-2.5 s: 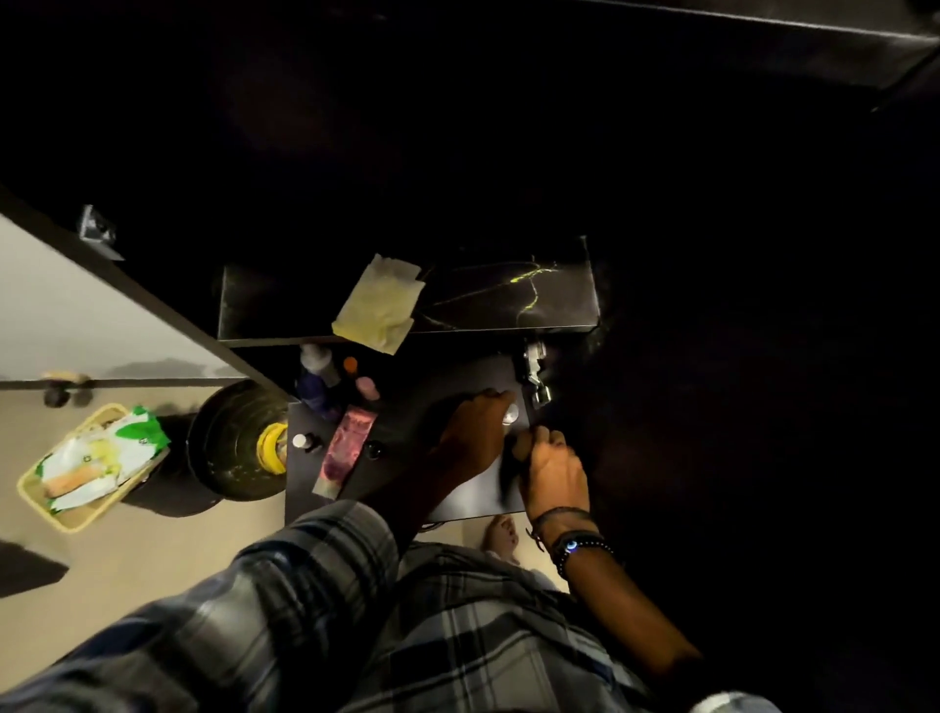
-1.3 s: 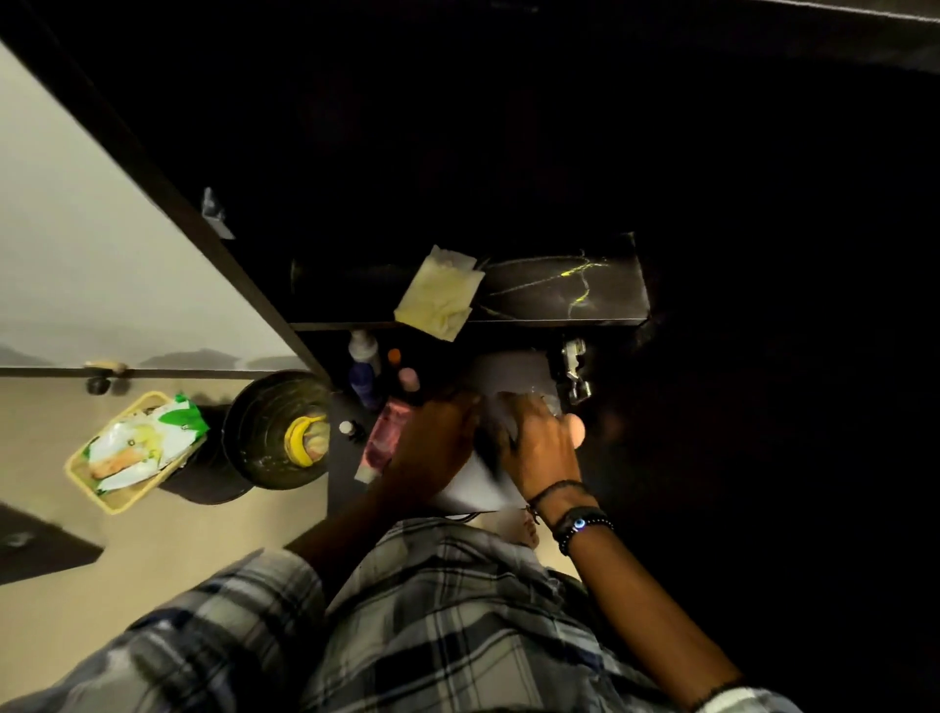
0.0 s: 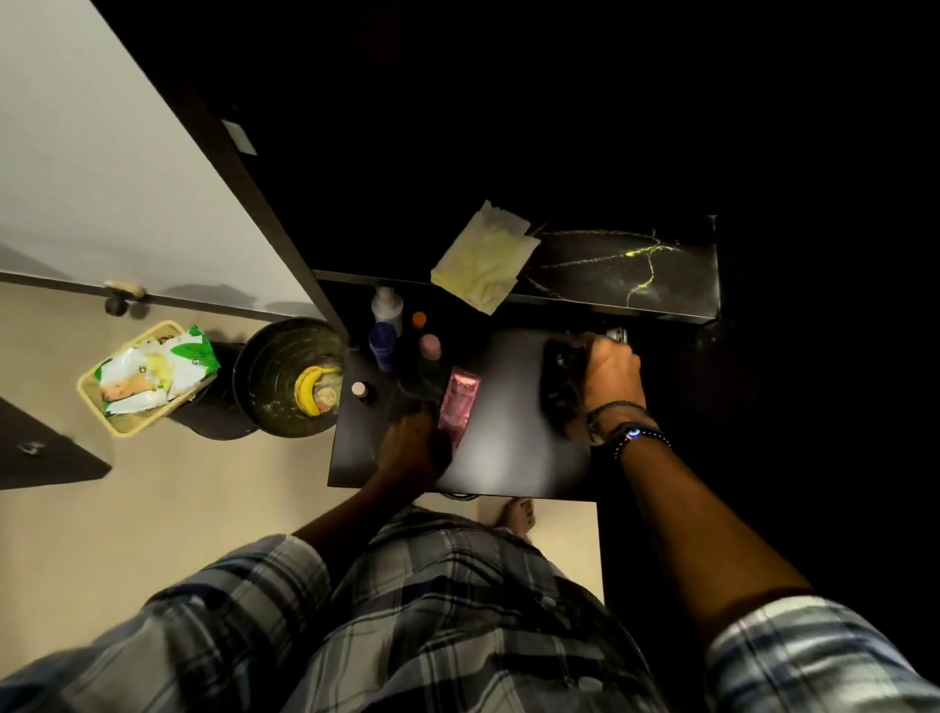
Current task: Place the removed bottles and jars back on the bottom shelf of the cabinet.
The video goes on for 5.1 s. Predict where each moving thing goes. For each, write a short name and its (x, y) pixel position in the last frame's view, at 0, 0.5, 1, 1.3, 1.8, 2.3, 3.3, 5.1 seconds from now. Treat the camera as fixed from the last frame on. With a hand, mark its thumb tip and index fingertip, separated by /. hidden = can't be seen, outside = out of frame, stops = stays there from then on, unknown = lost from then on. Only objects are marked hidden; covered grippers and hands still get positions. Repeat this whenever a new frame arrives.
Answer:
pink tube with white cap: (457, 407) (535, 371) (557, 354) (548, 358) stops
tall blue bottle: (383, 347) (383, 347) (383, 347) (383, 347) (383, 347) (409, 357) hidden (562, 325)
white spray bottle: (388, 309) (388, 309) (388, 309) (388, 309) (388, 309) (388, 309) (388, 309) (420, 360)
small white-capped bottle: (360, 390) (360, 390) (360, 390) (360, 390) (360, 390) (421, 371) (535, 338) (535, 343)
small pink-capped bottle: (430, 347) (430, 347) (430, 347) (430, 347) (430, 347) (430, 347) (430, 347) (459, 335)
left hand: (445, 434)/(434, 431) (518, 400)/(507, 385) (519, 394)/(522, 367) (489, 403)/(477, 410) (380, 396)/(329, 383) (377, 395)/(368, 391) (532, 337)/(533, 329) (403, 363)/(418, 322)
right hand: (585, 369)/(582, 350) (584, 370)/(591, 357) (582, 388)/(589, 362) (573, 368)/(578, 356) (411, 364)/(406, 312) (415, 362)/(413, 329) (581, 319)/(582, 312) (465, 337)/(465, 336)

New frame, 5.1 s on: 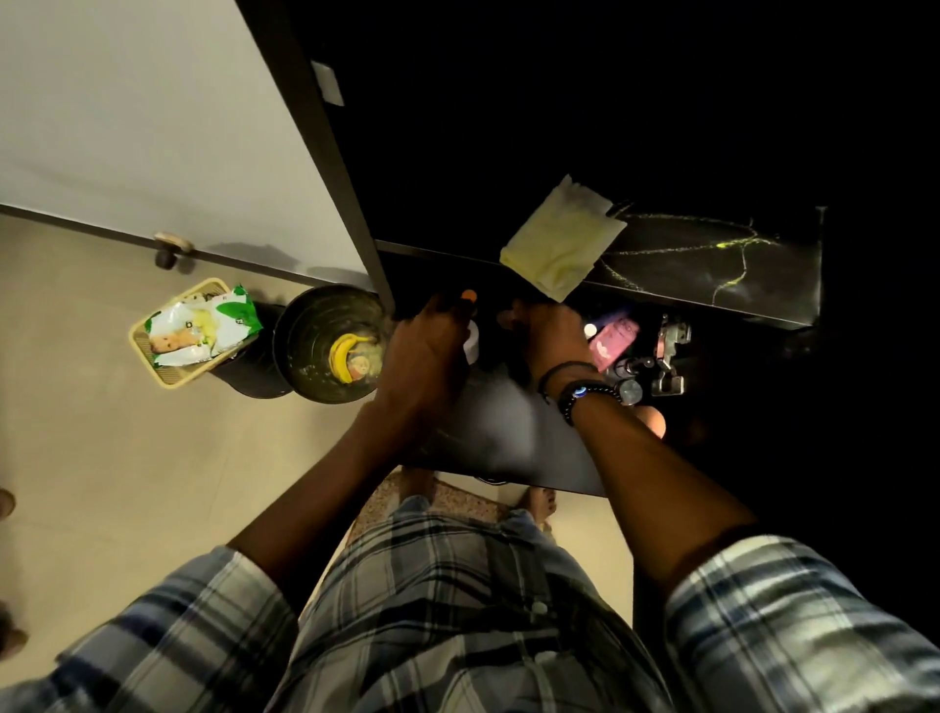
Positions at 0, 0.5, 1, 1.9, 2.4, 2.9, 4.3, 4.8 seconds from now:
yellow paper towel: (562, 238) (562, 238) (562, 238) (562, 238) (562, 238) (555, 240) (468, 405) (439, 318)
white spray bottle: (470, 341) (518, 322) (561, 305) (554, 302) stops
small orange-capped bottle: (468, 298) (468, 298) (468, 298) (567, 353) (576, 358) hidden (576, 363) (576, 363)
small pink-capped bottle: (510, 318) hidden hidden (581, 305) stops
right hand: (516, 320)/(515, 319) (591, 328)/(593, 319) (592, 323)/(595, 315) (626, 388)/(628, 342) (630, 359)/(630, 347) (557, 286)/(555, 252) (437, 456)/(461, 409) (427, 357)/(429, 316)

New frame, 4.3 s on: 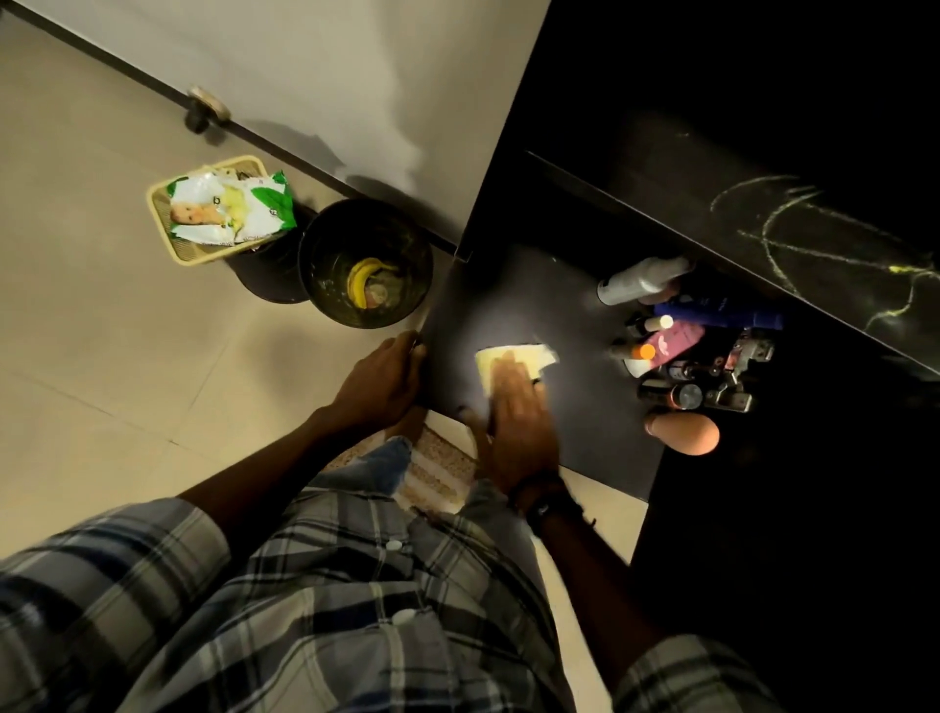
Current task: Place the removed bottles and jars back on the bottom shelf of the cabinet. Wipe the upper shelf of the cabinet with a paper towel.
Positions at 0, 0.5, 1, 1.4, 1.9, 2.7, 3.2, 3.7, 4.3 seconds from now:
yellow paper towel: (513, 366) (506, 266) (463, 355) (573, 364) (413, 363) (916, 259) (628, 143) (865, 227) (891, 223)
left hand: (430, 346)/(421, 343) (418, 365)/(414, 351) (430, 361)/(426, 350) (433, 358)/(428, 340) (388, 365)/(386, 338) (596, 195)/(570, 231) (650, 139)/(664, 61) (684, 185)/(675, 110) (731, 84)/outside
right hand: (470, 410)/(502, 368) (483, 305)/(495, 261) (467, 387)/(469, 347) (567, 408)/(579, 370) (421, 402)/(416, 375) (919, 303)/outside (596, 162)/(605, 125) (826, 245)/(851, 221) (834, 233)/(844, 211)

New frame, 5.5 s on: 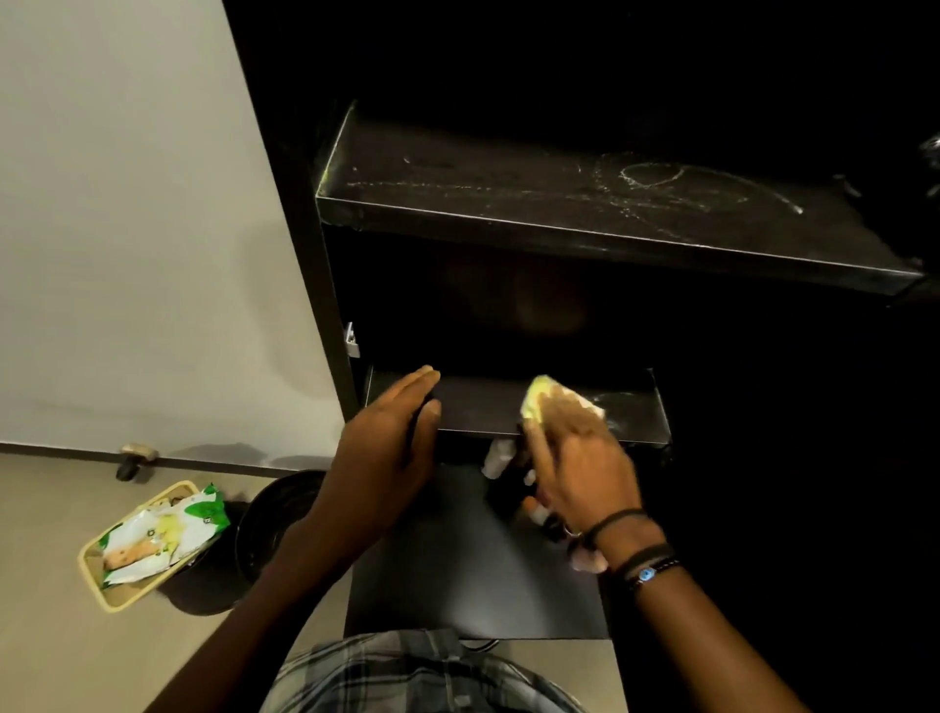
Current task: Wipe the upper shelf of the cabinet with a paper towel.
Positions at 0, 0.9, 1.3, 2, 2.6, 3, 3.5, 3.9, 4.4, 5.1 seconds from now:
yellow paper towel: (557, 400) (590, 393) (626, 349) (766, 179) (778, 152) (456, 86) (513, 103) (818, 172) (801, 169) (712, 218)
left hand: (437, 407)/(433, 370) (460, 418)/(451, 386) (470, 391)/(469, 344) (545, 250)/(554, 187) (466, 65)/outside outside (396, 73)/(409, 12) (580, 147)/(607, 106) (547, 148)/(575, 110) (454, 157)/(506, 95)
right hand: (536, 421)/(543, 396) (572, 434)/(572, 397) (594, 389)/(586, 387) (789, 200)/(760, 180) (781, 157)/(734, 164) (378, 130)/(351, 120) (449, 156)/(416, 145) (795, 192)/(764, 240) (772, 192)/(772, 183) (590, 294)/(686, 228)

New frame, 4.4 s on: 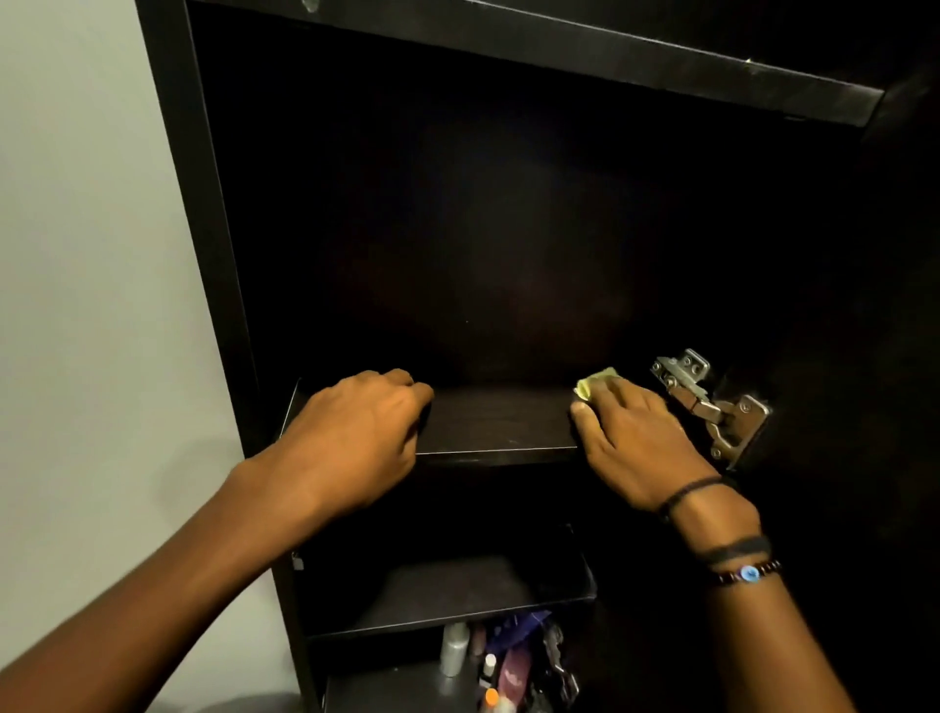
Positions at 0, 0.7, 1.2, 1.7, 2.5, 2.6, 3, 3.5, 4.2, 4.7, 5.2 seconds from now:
yellow paper towel: (595, 385) (543, 429) (607, 431) (588, 250) outside outside outside outside (697, 50) (719, 41) (779, 41)
left hand: (428, 408)/(444, 379) (367, 429)/(397, 386) (364, 449)/(386, 369) (404, 152)/(431, 5) outside outside outside outside outside outside outside
right hand: (579, 403)/(586, 391) (478, 489)/(532, 434) (593, 498)/(605, 430) (615, 289)/(606, 208) outside/(379, 20) outside/(598, 65) outside/(325, 19) (440, 78)/(420, 4) (720, 24)/(730, 59) (742, 7)/(739, 45) (789, 57)/(776, 72)

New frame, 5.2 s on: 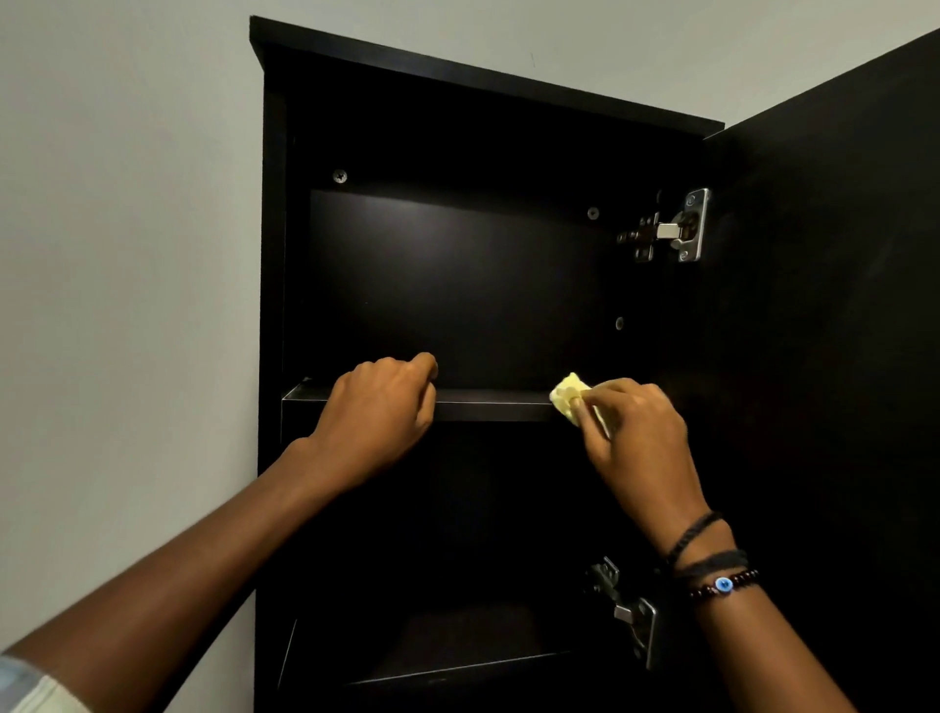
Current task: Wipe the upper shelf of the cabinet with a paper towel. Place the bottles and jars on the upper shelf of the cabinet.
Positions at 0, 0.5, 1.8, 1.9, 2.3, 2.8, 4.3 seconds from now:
yellow paper towel: (573, 397) (471, 399) outside outside outside hidden hidden
left hand: (438, 369)/(440, 358) (427, 379)/(433, 362) outside outside outside outside outside
right hand: (577, 406)/(578, 408) (490, 438)/(480, 421) outside outside outside outside outside

